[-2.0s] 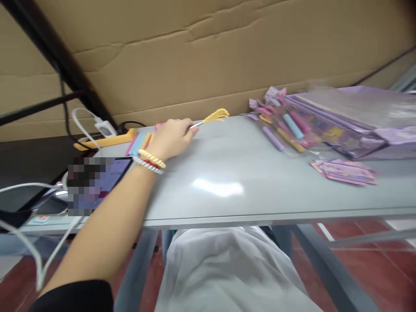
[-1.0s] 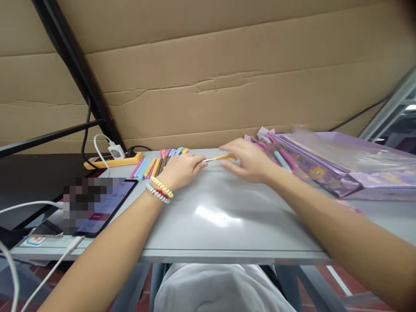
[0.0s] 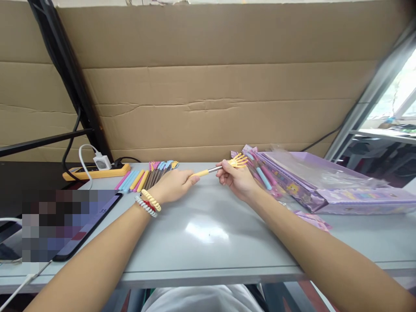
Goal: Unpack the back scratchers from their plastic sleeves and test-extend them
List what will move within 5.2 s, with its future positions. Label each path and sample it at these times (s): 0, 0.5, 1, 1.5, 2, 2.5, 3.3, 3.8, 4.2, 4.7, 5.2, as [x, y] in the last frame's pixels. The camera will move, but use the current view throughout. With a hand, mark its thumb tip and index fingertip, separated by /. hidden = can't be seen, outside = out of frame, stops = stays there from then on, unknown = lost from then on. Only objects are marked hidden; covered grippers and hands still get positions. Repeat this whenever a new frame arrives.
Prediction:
yellow back scratcher: [214, 169] [216, 169] [230, 158] [230, 163] [239, 168] [234, 165] [215, 171] [218, 168] [228, 158] [243, 151] [222, 149]
yellow handle grip: [199, 174] [199, 173] [185, 169] [198, 174] [210, 180] [205, 177] [203, 176] [205, 173] [200, 172] [206, 173] [204, 174]
left hand: [199, 177]/[190, 186] [197, 173]/[187, 183] [185, 169]/[172, 178] [200, 175]/[186, 185] [210, 181]/[206, 188] [208, 177]/[203, 185] [206, 175]/[198, 185] [210, 174]/[199, 185] [204, 173]/[195, 183] [208, 174]/[202, 183] [207, 174]/[204, 183]
right hand: [222, 161]/[217, 167] [225, 156]/[221, 163] [267, 133]/[265, 146] [245, 147]/[228, 154] [212, 169]/[214, 178] [221, 167]/[222, 170] [254, 145]/[219, 164] [218, 168]/[218, 168] [235, 156]/[234, 154] [239, 150]/[235, 154] [223, 144]/[214, 158]

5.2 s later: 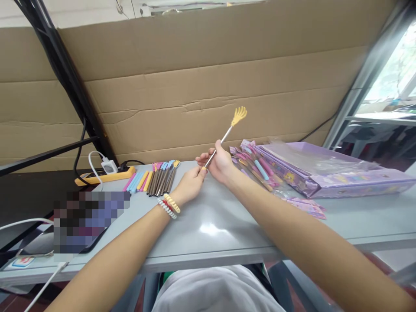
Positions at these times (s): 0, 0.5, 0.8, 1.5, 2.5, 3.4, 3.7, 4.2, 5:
yellow back scratcher: [218, 145] [232, 148] [234, 148] [232, 146] [237, 143] [235, 146] [237, 144] [243, 143] [247, 144]
left hand: [206, 169]/[204, 178] [219, 175]/[212, 179] [218, 174]/[207, 178] [220, 184]/[211, 180] [216, 178]/[205, 175] [224, 185]/[214, 177] [223, 183]/[211, 174] [224, 181]/[208, 178] [223, 182]/[203, 184]
right hand: [219, 140]/[211, 154] [242, 141]/[227, 157] [247, 142]/[227, 158] [242, 141]/[225, 158] [248, 137]/[230, 155] [246, 139]/[229, 157] [249, 138]/[231, 156] [252, 138]/[233, 156] [258, 139]/[236, 154]

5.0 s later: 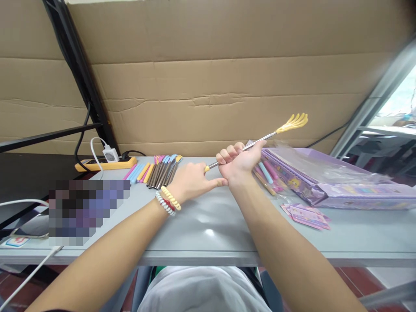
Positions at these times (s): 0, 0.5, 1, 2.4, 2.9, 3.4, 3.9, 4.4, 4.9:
yellow back scratcher: [255, 144] [252, 143] [252, 145] [280, 139] [254, 158] [259, 151] [245, 155] [222, 158] [213, 176]
yellow handle grip: [207, 169] hidden hidden hidden [144, 164] [145, 171] stops
left hand: [226, 181]/[205, 180] [230, 189]/[216, 170] [229, 186]/[205, 179] [174, 158]/[179, 156] [151, 163]/[146, 163] [153, 165]/[147, 163] [214, 170]/[209, 165] [195, 168]/[185, 175] [197, 172]/[190, 178]
right hand: [268, 140]/[242, 153] [263, 139]/[239, 155] [264, 140]/[240, 154] [292, 130]/[281, 139] [262, 141]/[256, 156] [266, 138]/[256, 153] [251, 138]/[245, 152] [276, 138]/[264, 145] [248, 149]/[229, 144]

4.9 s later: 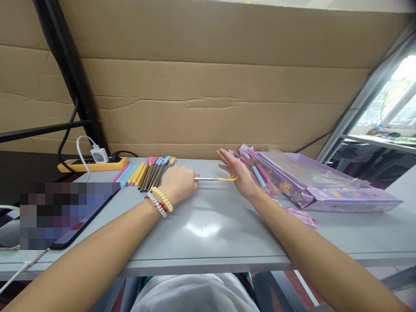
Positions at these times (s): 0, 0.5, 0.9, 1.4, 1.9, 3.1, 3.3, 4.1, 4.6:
yellow back scratcher: [208, 179] [204, 176] [203, 169] [151, 157] [155, 166] [157, 172] stops
blue back scratcher: [254, 168] [254, 168] [254, 168] [254, 168] [254, 168] [255, 166] [255, 166] [200, 178] [193, 170]
clear plastic sleeve: [254, 166] [254, 166] [254, 166] [254, 166] [254, 166] [255, 165] [254, 165] [196, 174] [186, 163]
left hand: [192, 175]/[184, 181] [198, 179]/[193, 180] [192, 173]/[194, 176] [155, 160]/[153, 166] [157, 167]/[154, 170] [177, 172]/[173, 173] [179, 174]/[176, 173] [195, 162]/[194, 177] [187, 151]/[187, 160]
right hand: [243, 153]/[225, 147] [226, 167]/[226, 142] [216, 169]/[219, 151] [214, 173]/[216, 156] [215, 178]/[213, 167] [254, 172]/[257, 176] [253, 171]/[257, 176] [213, 190]/[216, 193] [214, 179]/[217, 178]

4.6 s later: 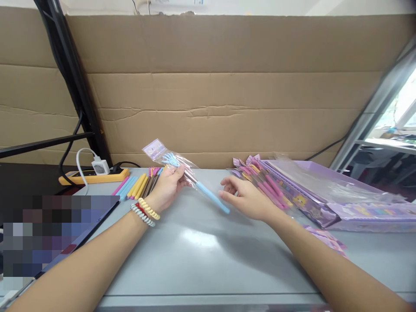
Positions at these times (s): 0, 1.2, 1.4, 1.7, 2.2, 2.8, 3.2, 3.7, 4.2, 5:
blue back scratcher: [197, 184] [194, 177] [197, 179] [201, 178] [229, 163] [254, 136] [250, 137] [244, 151] [259, 175] [250, 188]
clear plastic sleeve: [188, 176] [186, 173] [188, 174] [191, 174] [197, 167] [193, 236] [200, 244] [195, 225] stops
left hand: [190, 163]/[190, 172] [181, 162]/[187, 170] [184, 164]/[188, 171] [175, 154]/[182, 162] [159, 161]/[161, 160] [186, 181]/[182, 180] [195, 185]/[191, 177] [203, 212]/[203, 198] [207, 197]/[205, 199] [215, 211]/[215, 206]
right hand: [220, 193]/[223, 192] [229, 191]/[228, 191] [222, 200]/[223, 200] [227, 196]/[230, 196] [257, 156]/[261, 165] [273, 158]/[277, 157] [263, 158]/[263, 158] [245, 166]/[250, 177] [233, 190]/[233, 190] [231, 179]/[217, 198]

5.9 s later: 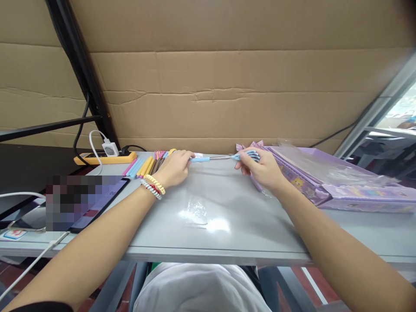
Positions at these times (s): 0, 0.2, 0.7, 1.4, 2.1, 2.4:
blue back scratcher: [218, 158] [214, 158] [210, 162] [209, 169] [234, 137] [256, 138]
left hand: [187, 161]/[194, 158] [192, 161]/[191, 162] [194, 165]/[184, 166] [210, 171]/[205, 171] [165, 142]/[166, 146] [160, 140]/[163, 143]
right hand: [240, 152]/[239, 161] [236, 156]/[238, 167] [231, 160]/[232, 169] [220, 169]/[225, 179] [347, 112]/[330, 137] unknown

